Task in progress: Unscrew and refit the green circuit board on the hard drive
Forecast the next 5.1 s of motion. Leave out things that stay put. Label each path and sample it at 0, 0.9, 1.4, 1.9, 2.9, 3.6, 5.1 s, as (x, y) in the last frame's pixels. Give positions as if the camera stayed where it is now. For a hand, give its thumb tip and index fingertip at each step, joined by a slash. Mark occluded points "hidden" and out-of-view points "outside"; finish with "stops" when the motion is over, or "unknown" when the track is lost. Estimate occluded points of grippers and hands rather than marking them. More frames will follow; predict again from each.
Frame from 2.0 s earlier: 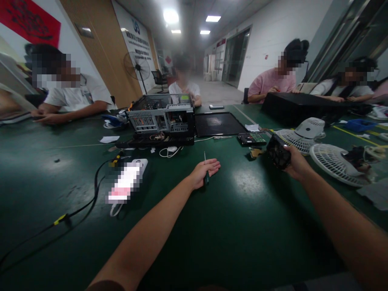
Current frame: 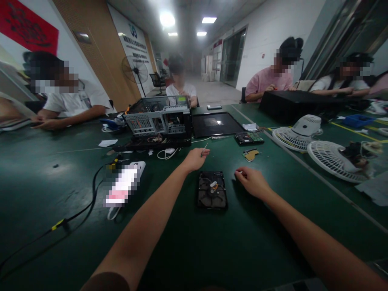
black hard drive: (212, 190) (212, 190) (212, 190) (212, 190) (212, 190) (207, 186) (207, 182)
green circuit board: (251, 154) (251, 154) (251, 154) (250, 152) (242, 197) (230, 206) (234, 167)
green-handled screwdriver: (204, 151) hidden hidden hidden (192, 157) (200, 163) (187, 150)
right hand: (235, 173)/(235, 173) (224, 159)/(225, 161) (264, 156)/(264, 157) (246, 154)/(253, 143) (243, 193)/(234, 190) (232, 205)/(222, 199) (233, 166)/(232, 158)

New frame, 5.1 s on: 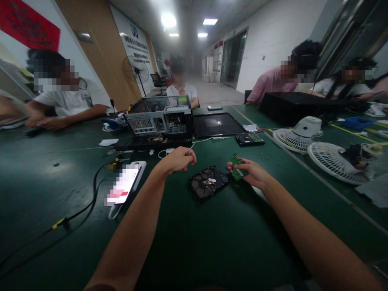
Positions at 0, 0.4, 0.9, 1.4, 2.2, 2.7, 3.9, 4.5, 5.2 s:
green circuit board: (237, 168) (236, 168) (235, 175) (229, 170) (222, 175) (220, 177) stops
green-handled screwdriver: (189, 150) (191, 167) (194, 162) (205, 160) (216, 167) (215, 168) (215, 167) (210, 180) (210, 181)
left hand: (192, 161)/(196, 163) (199, 170)/(192, 174) (200, 165)/(195, 169) (211, 167)/(208, 166) (217, 181)/(217, 177) (215, 182)/(215, 177) (213, 183)/(213, 177) (211, 196)/(219, 187) (211, 195)/(216, 187)
right hand: (235, 167)/(234, 159) (233, 166)/(234, 162) (231, 171)/(231, 169) (228, 168)/(228, 163) (223, 174)/(220, 168) stops

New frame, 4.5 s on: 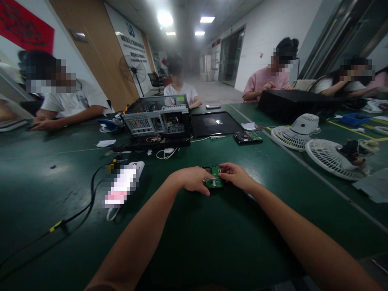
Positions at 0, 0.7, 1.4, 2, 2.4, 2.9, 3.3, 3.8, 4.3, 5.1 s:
right hand: (218, 175)/(218, 167) (219, 175)/(218, 167) (241, 162)/(241, 158) (266, 158)/(264, 155) (265, 158)/(263, 155) (264, 156)/(263, 154) (261, 154)/(258, 147) (266, 157)/(259, 154) (261, 156)/(258, 156) (259, 157)/(257, 156)

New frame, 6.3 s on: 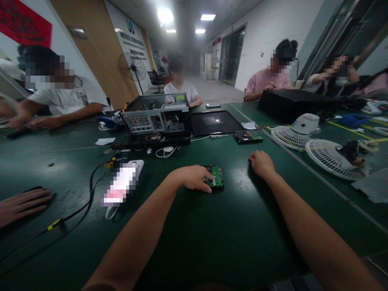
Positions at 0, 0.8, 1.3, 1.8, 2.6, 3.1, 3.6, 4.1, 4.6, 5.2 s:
green-handled screwdriver: (208, 179) (208, 180) (208, 180) (207, 178) (204, 172) (208, 180) (209, 180) (208, 180) (203, 146) (207, 155)
left hand: (212, 192)/(211, 185) (211, 192)/(211, 184) (212, 193)/(215, 183) (211, 192)/(212, 180) (213, 190)/(218, 182) (211, 193)/(214, 185) (211, 193)/(211, 187) (211, 191)/(213, 186) (214, 149)/(217, 151) (210, 144)/(220, 150)
right hand: (252, 157)/(252, 157) (260, 158)/(260, 157) (258, 154)/(257, 153) (226, 162)/(226, 162) (224, 163)/(224, 162) (217, 164)/(217, 164) (216, 166)/(215, 166) (218, 163)/(216, 163) (220, 161)/(217, 165) (212, 175)/(213, 167)

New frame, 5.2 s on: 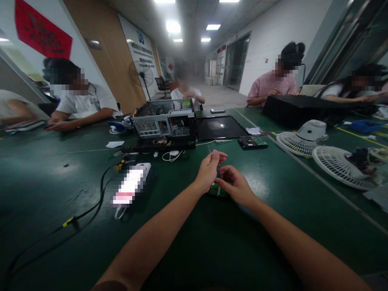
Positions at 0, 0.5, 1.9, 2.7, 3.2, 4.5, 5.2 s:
black hard drive: (215, 191) (213, 186) (215, 187) (216, 188) (216, 188) (221, 183) (221, 182)
green circuit board: (216, 189) (216, 189) (222, 188) (223, 188) (221, 189) (227, 181) (228, 181)
green-handled screwdriver: (212, 160) hidden (240, 164) (237, 165) (237, 162) stops
left hand: (216, 150)/(225, 156) (217, 169)/(206, 160) (224, 189)/(213, 172) (224, 190)/(226, 175) (213, 201)/(224, 183) (225, 195)/(229, 179) (221, 195)/(228, 178)

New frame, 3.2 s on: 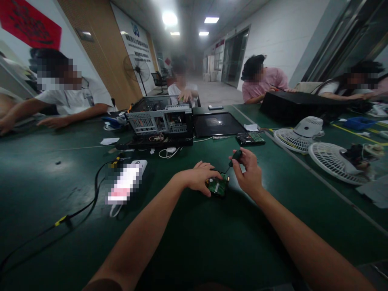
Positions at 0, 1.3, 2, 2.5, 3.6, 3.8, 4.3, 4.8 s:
black hard drive: (213, 184) (219, 179) (219, 179) (219, 179) (219, 180) (217, 185) (215, 191) (215, 189)
green circuit board: (219, 185) (225, 178) (225, 177) (226, 178) (225, 178) (225, 178) stops
green-handled screwdriver: (235, 158) (234, 157) (235, 157) (235, 157) (235, 157) (232, 159) (223, 160) (209, 152)
left hand: (211, 197)/(222, 179) (223, 191)/(227, 176) (219, 191)/(226, 174) (219, 192)/(226, 174) (220, 193)/(225, 173) (223, 186)/(218, 169) (229, 164)/(226, 156) (213, 154)/(217, 147)
right hand: (234, 163)/(240, 148) (236, 162)/(238, 148) (236, 161)/(240, 148) (235, 160)/(242, 152) (237, 161)/(237, 146) (234, 163)/(235, 148) (225, 166)/(227, 156) (225, 182)/(226, 176)

